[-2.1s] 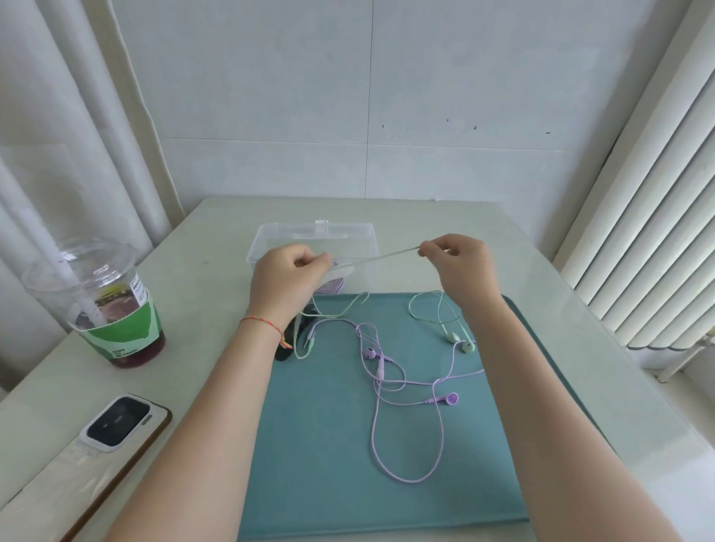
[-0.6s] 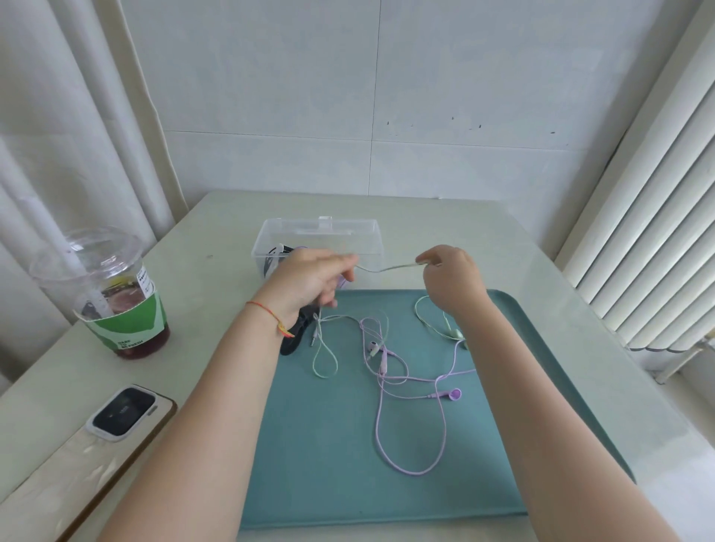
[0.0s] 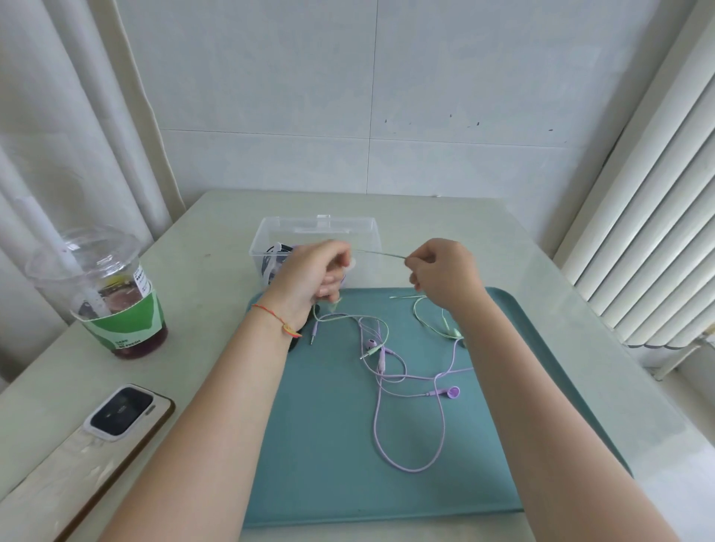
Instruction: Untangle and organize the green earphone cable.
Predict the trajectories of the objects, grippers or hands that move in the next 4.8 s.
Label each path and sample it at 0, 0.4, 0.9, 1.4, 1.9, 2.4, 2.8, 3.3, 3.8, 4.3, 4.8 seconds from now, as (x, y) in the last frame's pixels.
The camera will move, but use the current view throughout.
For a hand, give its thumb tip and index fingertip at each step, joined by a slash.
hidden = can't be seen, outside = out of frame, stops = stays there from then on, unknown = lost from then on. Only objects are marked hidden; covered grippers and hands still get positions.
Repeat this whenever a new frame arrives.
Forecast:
green earphone cable: (385, 255) (380, 273) (402, 249) (387, 242) (416, 319) (405, 299) (413, 336) (411, 334) (436, 317) (407, 305) (407, 299)
left hand: (350, 249)/(344, 263) (373, 275)/(376, 287) (346, 245)/(342, 264) (357, 246)/(346, 270) (364, 252)/(370, 270) (374, 265)/(397, 280) (346, 221)/(372, 219) (361, 252)/(375, 240) (370, 262)/(386, 282) (359, 259)/(354, 270) (373, 267)/(381, 283)
right hand: (413, 263)/(408, 267) (392, 268)/(366, 243) (459, 253)/(441, 247) (421, 240)/(403, 245) (377, 261)/(366, 256) (396, 241)/(378, 239) (369, 278)/(375, 300) (367, 278)/(361, 291) (380, 253)/(388, 259) (377, 252)/(378, 264) (384, 243)/(380, 251)

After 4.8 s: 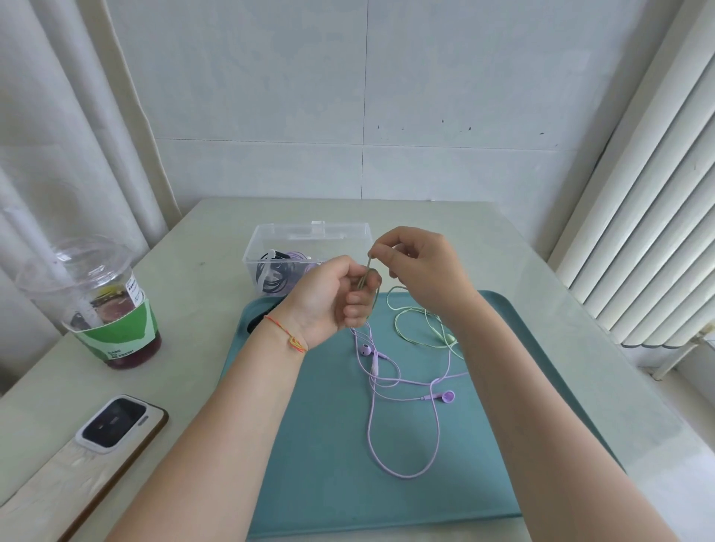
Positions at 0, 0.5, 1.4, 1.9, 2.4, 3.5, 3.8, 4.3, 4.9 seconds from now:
green earphone cable: (400, 304) (355, 262) (387, 328) (345, 265) (380, 327) (374, 265) (396, 274) (368, 275) (378, 274)
left hand: (366, 273)/(373, 289) (348, 236)/(367, 225) (364, 257)/(380, 252) (344, 249)/(358, 243) (352, 257)/(368, 256) (336, 245)/(327, 256) (330, 270)/(328, 275) (327, 258)/(321, 269) (315, 278)/(317, 280)
right hand: (375, 248)/(372, 256) (368, 283)/(365, 303) (357, 282)/(365, 296) (344, 299)/(346, 316) (356, 277)/(353, 290) (405, 280)/(391, 285) (407, 300)/(401, 281) (402, 282)/(396, 293) (427, 225)/(412, 222)

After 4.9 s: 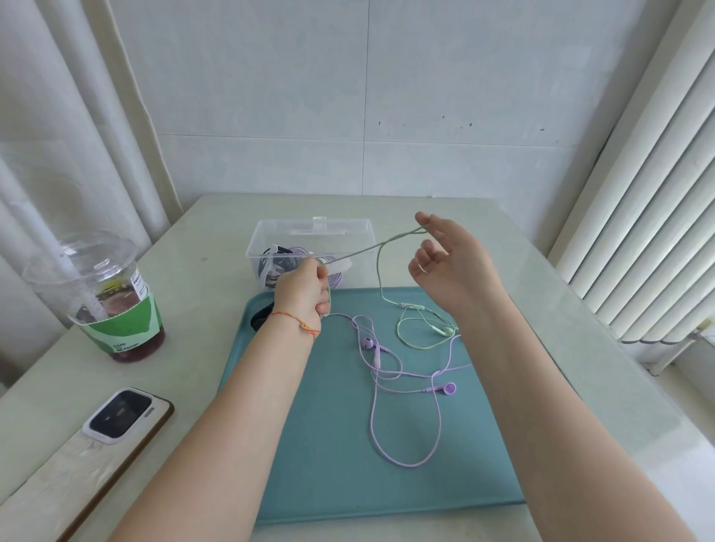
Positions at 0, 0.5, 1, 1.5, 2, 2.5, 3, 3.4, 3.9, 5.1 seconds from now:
green earphone cable: (380, 268) (379, 305) (368, 259) (384, 301) (363, 268) (339, 266) (374, 282) (373, 275) (363, 276) (349, 263)
left hand: (317, 272)/(320, 274) (320, 266)/(322, 272) (278, 254)/(293, 251) (371, 268)/(365, 285) (345, 238)/(356, 238) (331, 231)/(350, 225) (357, 279)/(365, 297) (362, 244)/(372, 251) (351, 250)/(366, 257) (346, 234)/(362, 231)
right hand: (429, 219)/(414, 216) (417, 283)/(421, 269) (413, 263)/(403, 268) (394, 263)/(368, 244) (372, 276)/(364, 296) (365, 290)/(347, 302) (392, 273)/(388, 275) (379, 258)/(378, 270) (377, 280)/(372, 291) (365, 297)/(359, 311)

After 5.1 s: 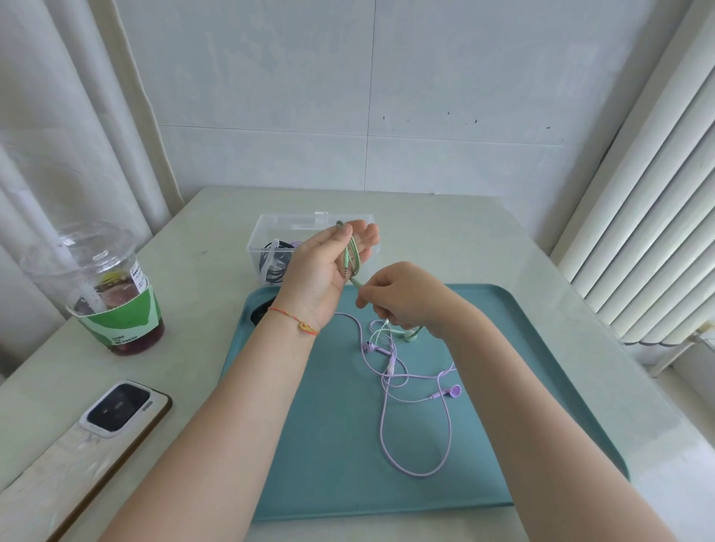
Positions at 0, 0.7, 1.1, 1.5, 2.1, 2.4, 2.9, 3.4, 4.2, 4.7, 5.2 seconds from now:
green earphone cable: (352, 259) (361, 279) (367, 283) (362, 281) (377, 287) (376, 272) (343, 258) (375, 261) (340, 272) (383, 307) (376, 270)
left hand: (350, 229)/(366, 227) (358, 241)/(335, 267) (362, 242)/(341, 270) (362, 237)/(364, 267) (364, 246)/(367, 264) (362, 233)/(375, 243) (328, 218)/(346, 217) (363, 255)/(370, 276) (332, 263)/(332, 270) (384, 270)/(379, 292) (360, 243)/(367, 252)
right hand: (367, 294)/(361, 308) (365, 286)/(353, 276) (354, 274)/(361, 269) (377, 256)/(368, 255) (383, 255)/(369, 258) (379, 254)/(381, 279) (358, 294)/(346, 298) (388, 260)/(381, 265) (425, 265)/(421, 285) (381, 279)/(384, 283) (393, 258)/(386, 265)

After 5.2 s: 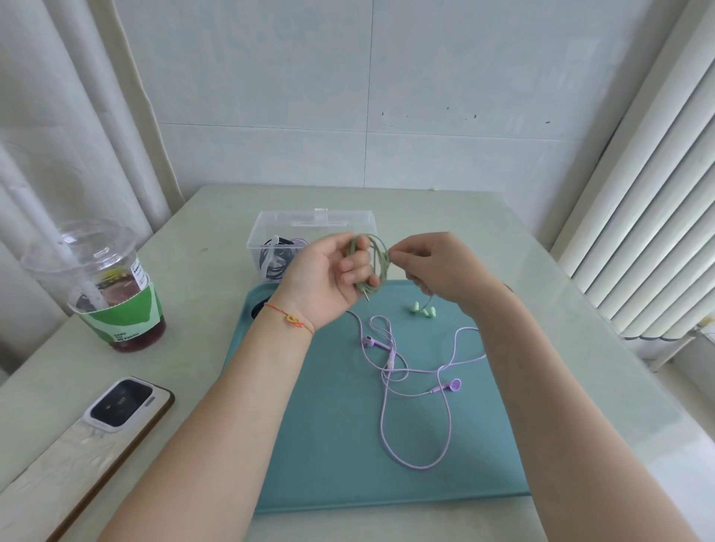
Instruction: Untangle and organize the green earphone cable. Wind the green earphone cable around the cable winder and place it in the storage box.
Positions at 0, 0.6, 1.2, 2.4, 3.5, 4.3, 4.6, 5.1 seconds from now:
green earphone cable: (375, 266) (368, 259) (345, 249) (368, 292) (331, 282) (354, 278) (361, 269) (373, 274)
black cable winder strap: (258, 308) (258, 308) (258, 308) (258, 308) (246, 297) (307, 226) (326, 239) (331, 255)
left hand: (360, 239)/(366, 248) (351, 234)/(358, 240) (343, 223)/(358, 219) (361, 245)/(362, 272) (282, 291)/(285, 278) (350, 220)/(358, 250) (348, 223)/(365, 256) (359, 238)/(368, 272)
right hand: (393, 253)/(385, 260) (399, 251)/(388, 260) (369, 289)/(364, 300) (373, 266)/(375, 259) (338, 261)/(337, 262) (355, 253)/(357, 251) (365, 238)/(366, 240) (373, 246)/(374, 246)

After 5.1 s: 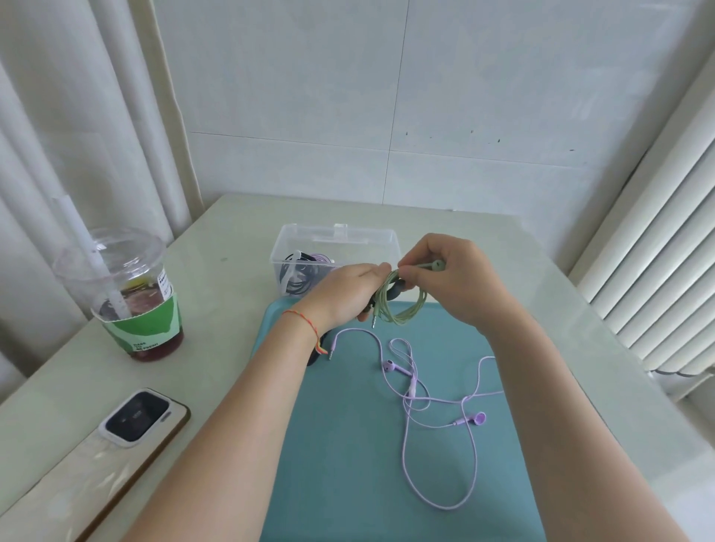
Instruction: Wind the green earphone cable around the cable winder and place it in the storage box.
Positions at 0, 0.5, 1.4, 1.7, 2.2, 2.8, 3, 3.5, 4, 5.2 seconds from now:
green earphone cable: (400, 298) (404, 310) (386, 284) (387, 287) (387, 279) (392, 276) (391, 278) (396, 274) (398, 266) (392, 256)
black cable winder strap: (388, 292) (387, 302) (381, 263) (383, 273) (382, 265) (384, 266) (383, 269) (389, 264) (390, 256) (388, 235)
left hand: (388, 260)/(394, 295) (405, 263)/(408, 306) (390, 246)/(378, 258) (380, 253)/(380, 251) (369, 249)/(361, 255) (364, 246)/(360, 251) (365, 248)/(359, 258) (368, 244)/(362, 253) (365, 238)/(361, 247) (370, 246)/(378, 245)
right hand: (403, 270)/(404, 271) (406, 282)/(408, 289) (396, 269)/(392, 264) (395, 278)/(391, 266) (414, 272)/(405, 265) (421, 273)/(405, 261) (414, 276)/(406, 263) (416, 276)/(402, 271) (418, 269)/(413, 259) (406, 241)/(400, 248)

